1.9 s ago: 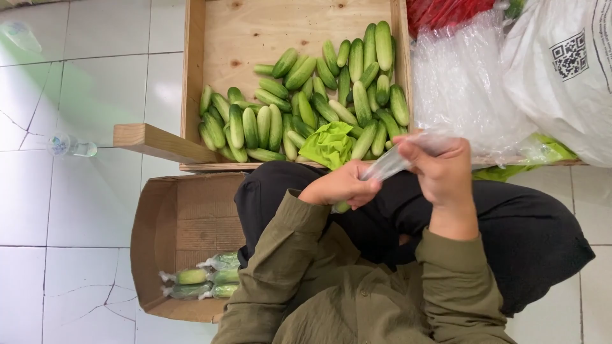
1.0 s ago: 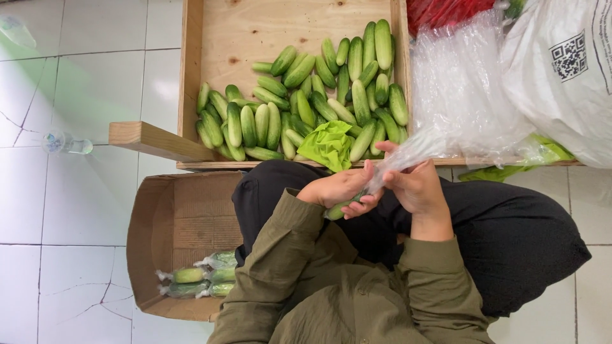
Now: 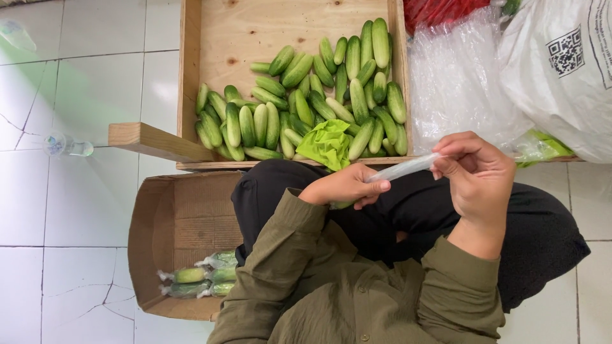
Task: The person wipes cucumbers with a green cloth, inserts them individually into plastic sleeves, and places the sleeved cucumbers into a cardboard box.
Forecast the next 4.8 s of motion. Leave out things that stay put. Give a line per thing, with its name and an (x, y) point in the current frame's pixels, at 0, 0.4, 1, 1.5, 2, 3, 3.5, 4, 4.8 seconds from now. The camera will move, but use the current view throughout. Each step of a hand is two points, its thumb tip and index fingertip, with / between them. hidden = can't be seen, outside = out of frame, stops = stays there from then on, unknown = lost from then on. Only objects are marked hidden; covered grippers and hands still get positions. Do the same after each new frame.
cucumber in clear plastic sleeve: (348, 199) (367, 175) (360, 160) (378, 169) (380, 155) (344, 150) (354, 135) (364, 164) (357, 170)
left hand: (390, 186)/(364, 201) (389, 178)/(388, 169) (362, 152)/(366, 145) (359, 138)/(357, 136) (348, 135)/(343, 137) (343, 132)/(338, 132) (353, 139)/(352, 134) (369, 156)/(365, 143) (362, 146)/(363, 137)
right hand: (432, 157)/(442, 155) (401, 167)/(411, 162) (405, 138)/(412, 145) (355, 146)/(362, 145) (370, 146)/(376, 142) (347, 151)/(348, 147) (352, 145)/(354, 146) (375, 144)/(387, 135) (370, 141)/(366, 138)

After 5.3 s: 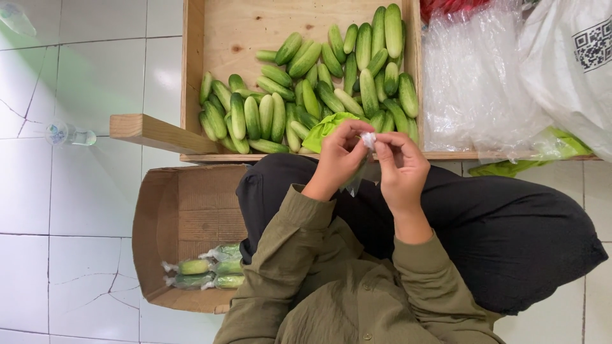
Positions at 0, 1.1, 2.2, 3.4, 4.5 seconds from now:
cucumber in clear plastic sleeve: (358, 174) (363, 186) (222, 206) (188, 259) (192, 256)
left hand: (367, 138)/(371, 129) (389, 150)/(398, 134) (178, 202)/(185, 193) (176, 261)/(172, 265) (219, 221)/(215, 210)
right hand: (378, 139)/(375, 137) (412, 135)/(407, 143) (239, 216)/(238, 198) (210, 274)/(200, 252) (256, 187)/(248, 189)

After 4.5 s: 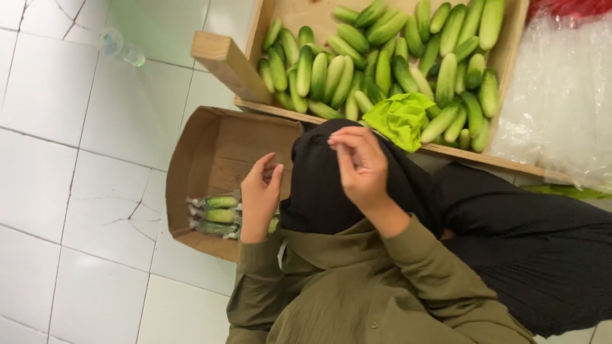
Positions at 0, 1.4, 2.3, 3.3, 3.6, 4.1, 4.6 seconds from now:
green cloth: (400, 118) (498, 134) (500, 136) (465, 122) (473, 119) (461, 119) (443, 131)
pale-tipped cucumber: (439, 123) (436, 119) (439, 107) (441, 97) (464, 109) (442, 104) (438, 95)
left hand: (277, 168)/(273, 156) (445, 133)/(431, 119) (433, 81)/(457, 77) (438, 81)/(453, 91) (465, 93)/(470, 104) (448, 81)/(460, 96) (432, 77)/(438, 89)
right hand: (339, 140)/(330, 140) (515, 144)/(534, 138) (512, 149)/(536, 133) (453, 126)/(463, 102) (482, 110)/(505, 88) (460, 113)/(474, 89) (449, 125)/(466, 102)

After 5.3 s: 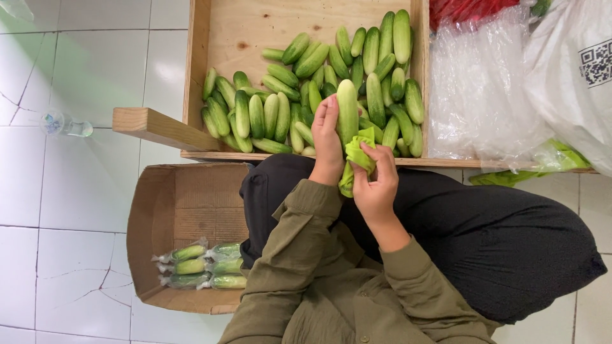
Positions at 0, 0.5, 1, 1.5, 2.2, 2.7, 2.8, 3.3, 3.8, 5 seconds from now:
green cloth: (358, 158) (378, 125) (376, 145) (366, 157) (379, 139) (394, 123) (386, 127) (362, 163) (392, 127) (361, 159)
pale-tipped cucumber: (347, 114) (368, 120) (362, 124) (354, 122) (371, 124) (383, 129) (375, 128) (351, 118) (371, 134) (362, 120)
left hand: (332, 97)/(344, 97) (364, 104)/(369, 102) (354, 99)/(369, 109) (338, 101)/(364, 103) (361, 114)/(374, 112) (386, 118)/(390, 112) (375, 114)/(382, 109) (333, 100)/(348, 104) (373, 105)/(385, 112) (348, 105)/(360, 96)
right hand: (355, 156)/(362, 143) (381, 114)/(390, 103) (375, 140)/(384, 128) (364, 156)/(376, 145) (381, 128)/(386, 123) (397, 113)/(400, 103) (387, 122)/(389, 111) (355, 163)/(357, 153) (395, 117)/(398, 107) (358, 155)/(359, 145)

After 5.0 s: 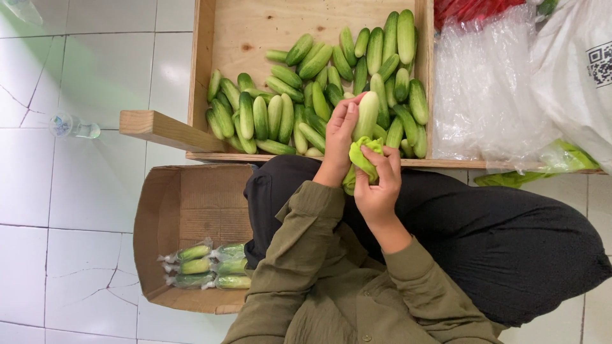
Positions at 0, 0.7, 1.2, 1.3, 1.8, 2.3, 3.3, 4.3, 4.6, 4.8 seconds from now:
green cloth: (363, 161) (384, 145) (390, 139) (377, 151) (381, 147) (364, 156) (356, 165) (395, 133) (364, 149) (361, 165)
pale-tipped cucumber: (365, 121) (376, 128) (375, 134) (367, 130) (373, 128) (351, 123) (340, 122) (371, 138) (349, 127) (340, 127)
left hand: (351, 106)/(363, 97) (368, 110)/(379, 98) (367, 114)/(379, 105) (350, 109)/(363, 100) (371, 114)/(377, 110) (338, 106)/(351, 104) (323, 101)/(340, 96) (367, 108)/(382, 105) (335, 106)/(349, 94) (321, 107)/(337, 97)
right hand: (361, 156)/(361, 147) (384, 136)/(391, 123) (393, 128)/(401, 116) (378, 140)/(387, 128) (385, 135)/(394, 124) (363, 145)/(372, 132) (354, 159)/(362, 139) (397, 121)/(403, 105) (367, 137)/(368, 124) (365, 154)/(362, 145)

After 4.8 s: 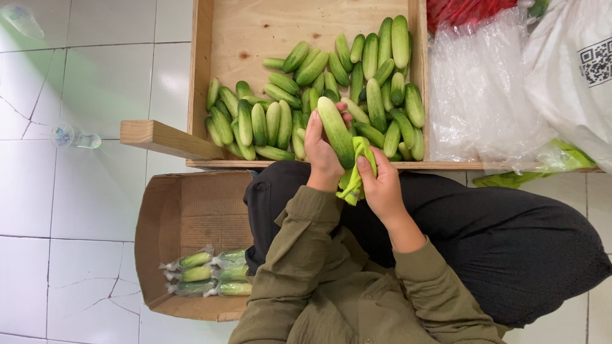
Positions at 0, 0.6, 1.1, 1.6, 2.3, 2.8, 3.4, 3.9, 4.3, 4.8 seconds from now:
green cloth: (359, 168) (375, 132) (382, 132) (358, 146) (362, 149) stops
pale-tipped cucumber: (337, 132) (360, 135) (368, 135) (341, 125) (374, 145) (447, 176) (468, 174) (475, 173) (505, 179) (450, 181)
clear plastic sleeve: hidden hidden hidden hidden hidden hidden hidden (457, 146) (456, 176) (408, 190)
left hand: (317, 112)/(332, 102) (366, 119)/(356, 111) (386, 127)/(371, 112) (334, 106)/(330, 101) (376, 119)/(373, 110) (448, 146)/(451, 139) (491, 140)/(490, 131) (456, 136)/(455, 128) (433, 188)/(439, 190) (414, 172)/(420, 170)
right hand: (361, 157)/(358, 148) (379, 120)/(379, 105) (387, 125)/(385, 107) (357, 146)/(351, 129) (395, 145)/(382, 143) (443, 182)/(436, 182) (465, 178)/(458, 177) (470, 177)/(462, 181) (470, 177)/(487, 172) (420, 185)/(438, 179)

